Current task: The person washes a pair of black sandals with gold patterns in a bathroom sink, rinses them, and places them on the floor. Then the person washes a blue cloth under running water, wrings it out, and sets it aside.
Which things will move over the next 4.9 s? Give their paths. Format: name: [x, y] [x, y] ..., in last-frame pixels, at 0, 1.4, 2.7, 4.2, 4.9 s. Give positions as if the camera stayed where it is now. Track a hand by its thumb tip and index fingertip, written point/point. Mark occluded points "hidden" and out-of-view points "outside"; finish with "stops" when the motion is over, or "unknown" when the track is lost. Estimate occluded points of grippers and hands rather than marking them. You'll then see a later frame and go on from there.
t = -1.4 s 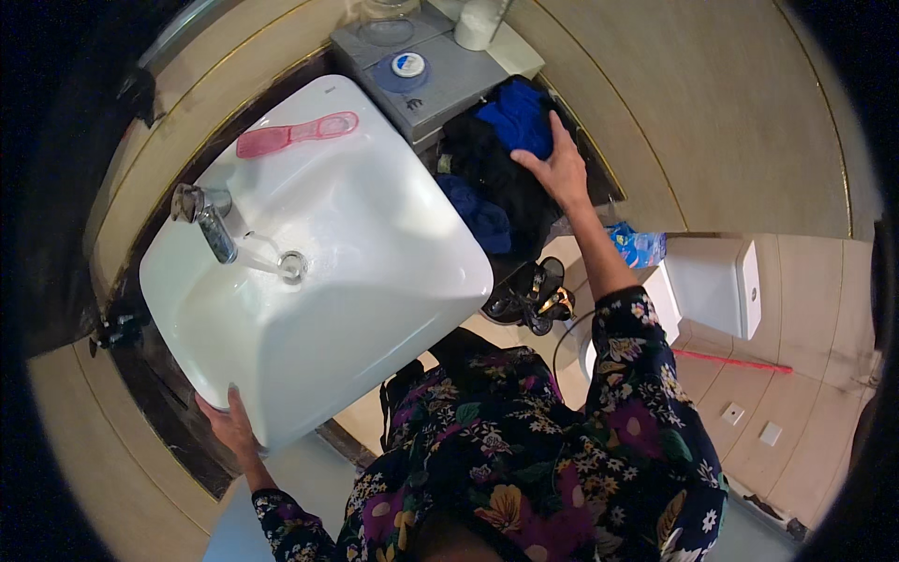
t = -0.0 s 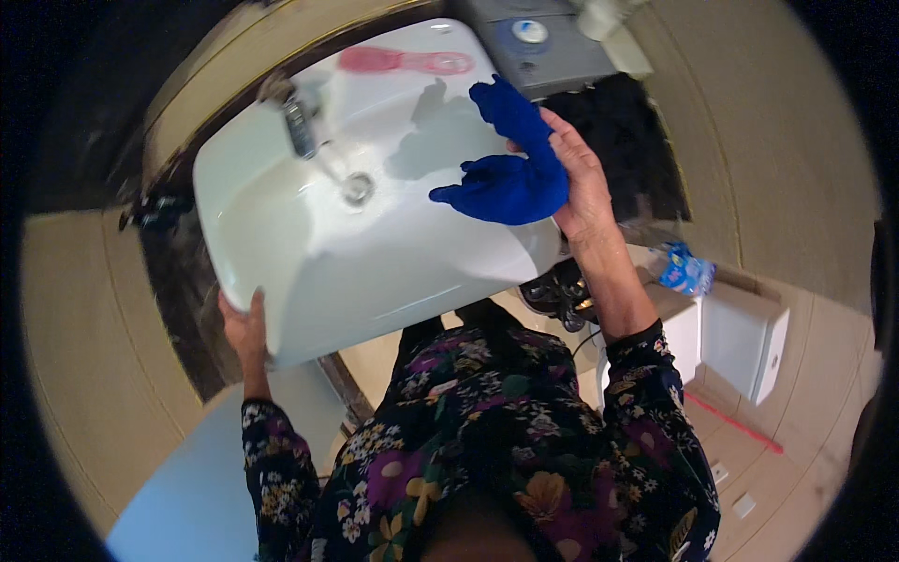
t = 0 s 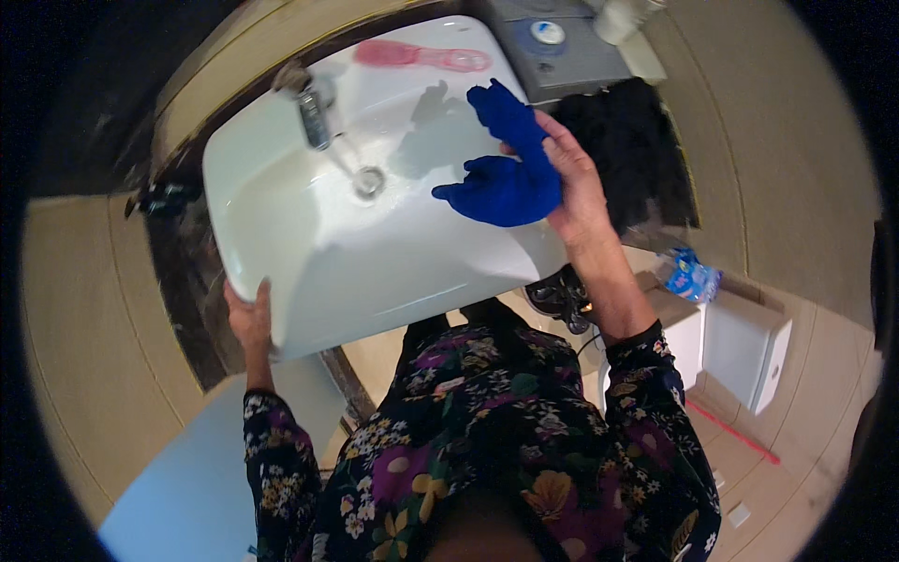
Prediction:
bright blue cloth: [514, 173] [371, 192] [375, 214] [415, 187] [460, 195]
left hand: [265, 281]/[231, 276] [293, 206]/[298, 208] [324, 229]/[316, 230] [394, 197]/[405, 181] [395, 153]/[416, 157]
right hand: [549, 140]/[531, 116] [442, 148]/[455, 125] [419, 174]/[440, 154] [376, 228]/[388, 171] [434, 174]/[442, 162]

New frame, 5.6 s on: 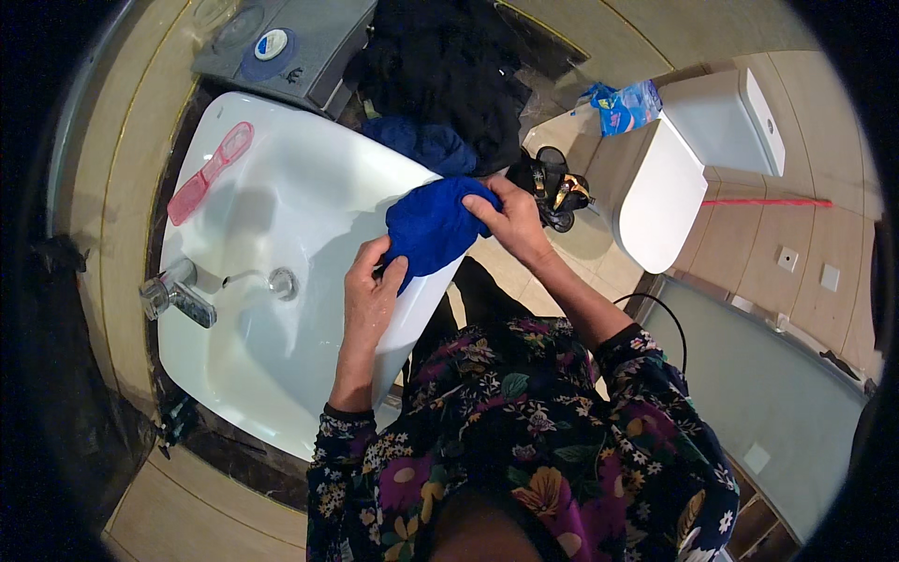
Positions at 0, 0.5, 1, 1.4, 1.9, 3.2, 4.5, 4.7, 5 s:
bright blue cloth: [437, 225] [426, 230] [426, 186] stops
dark navy blue cloth: [421, 143] [408, 143] [405, 135] [253, 196] [296, 314] [290, 256] [302, 268] [320, 256] [329, 250]
left hand: [401, 260]/[394, 241] [384, 257]/[374, 236] [356, 248]/[341, 220] [214, 239]/[236, 187] [264, 338]/[260, 320] [255, 326]/[240, 322] [261, 260]/[273, 263] [311, 263]/[308, 271] [301, 250]/[299, 253]
right hand: [463, 206]/[473, 190] [449, 159]/[455, 135] [441, 106]/[452, 102] [288, 182]/[287, 166] [286, 304]/[262, 285] [321, 176]/[317, 142] [313, 252]/[302, 239] [347, 262]/[338, 252] [324, 243]/[325, 235]

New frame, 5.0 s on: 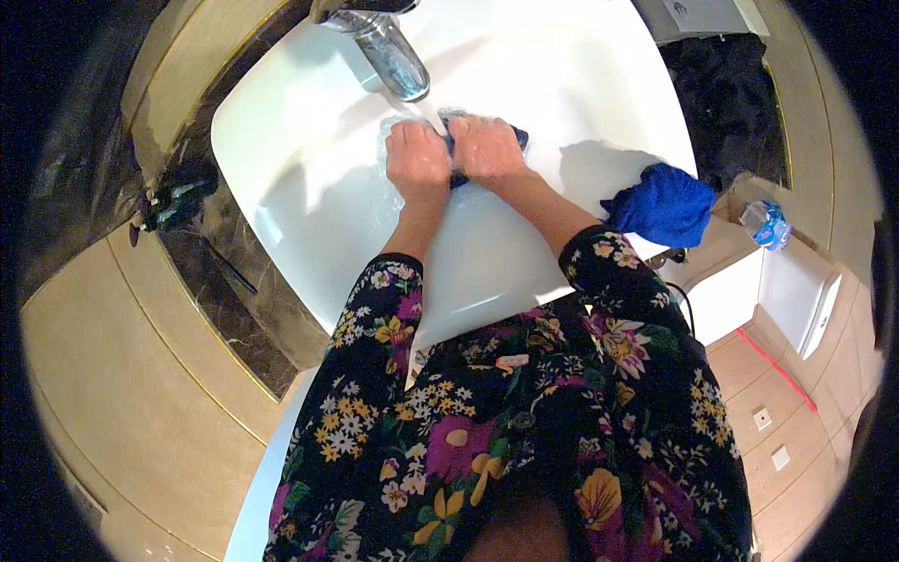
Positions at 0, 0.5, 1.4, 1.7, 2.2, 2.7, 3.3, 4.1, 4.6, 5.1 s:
dark navy blue cloth: [457, 152] [468, 141] [478, 148] [446, 145] [468, 153] [475, 145] [441, 153] [384, 137] [384, 102] [405, 115]
left hand: [426, 132]/[422, 134] [442, 145]/[429, 136] [447, 129]/[436, 127] [416, 123]/[411, 107] [429, 131]/[417, 129] [446, 142]/[440, 142] [447, 177]/[428, 171] [278, 154]/[274, 170] [283, 210]/[252, 197] [258, 202]/[274, 184]
right hand: [454, 141]/[459, 134] [454, 156]/[452, 144] [445, 139]/[444, 125] [443, 96]/[443, 87] [442, 125]/[442, 117] [447, 130]/[450, 123] [449, 138]/[439, 116] [498, 78]/[479, 51] outside outside

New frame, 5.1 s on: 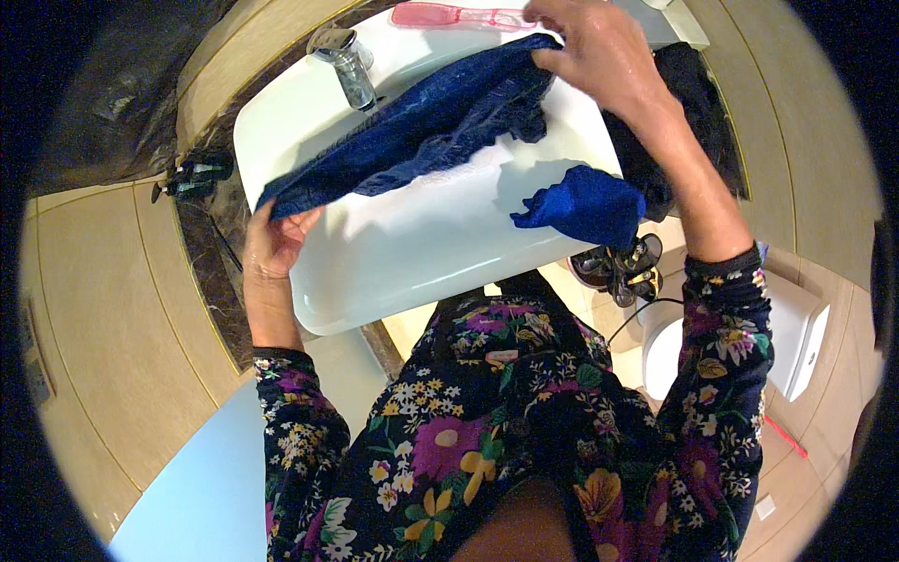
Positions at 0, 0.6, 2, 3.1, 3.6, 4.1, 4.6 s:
dark navy blue cloth: [421, 126] [392, 109] [406, 206] [436, 178] [441, 185] [429, 195] [457, 172]
left hand: [272, 196]/[289, 185] [226, 157]/[217, 154] [344, 161]/[366, 147] [376, 178]/[361, 166] [448, 197]/[414, 168] [438, 218]/[413, 180] [431, 212]/[413, 179]
right hand: [558, 39]/[545, 26] outside [422, 174]/[371, 158] [479, 144]/[485, 118] [438, 156]/[456, 139] [421, 179]/[426, 152] [471, 141]/[477, 135]

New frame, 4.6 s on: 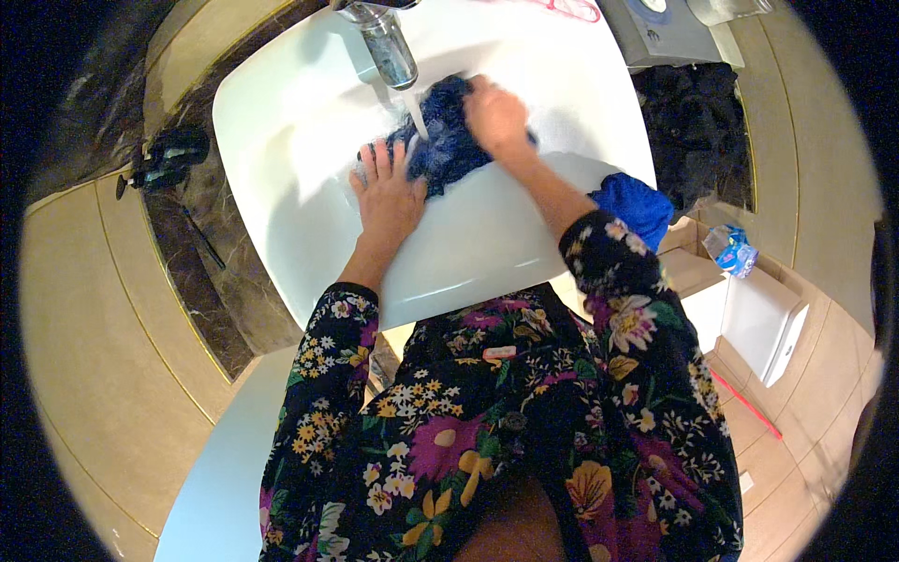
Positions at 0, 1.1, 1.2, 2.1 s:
dark navy blue cloth: [447, 138] [417, 169] [419, 161] [439, 149]
left hand: [418, 181]/[398, 145] [396, 198]/[386, 163] stops
right hand: [463, 104]/[470, 97] [423, 145]/[417, 134] [415, 158]/[408, 148] [479, 117]/[475, 98]

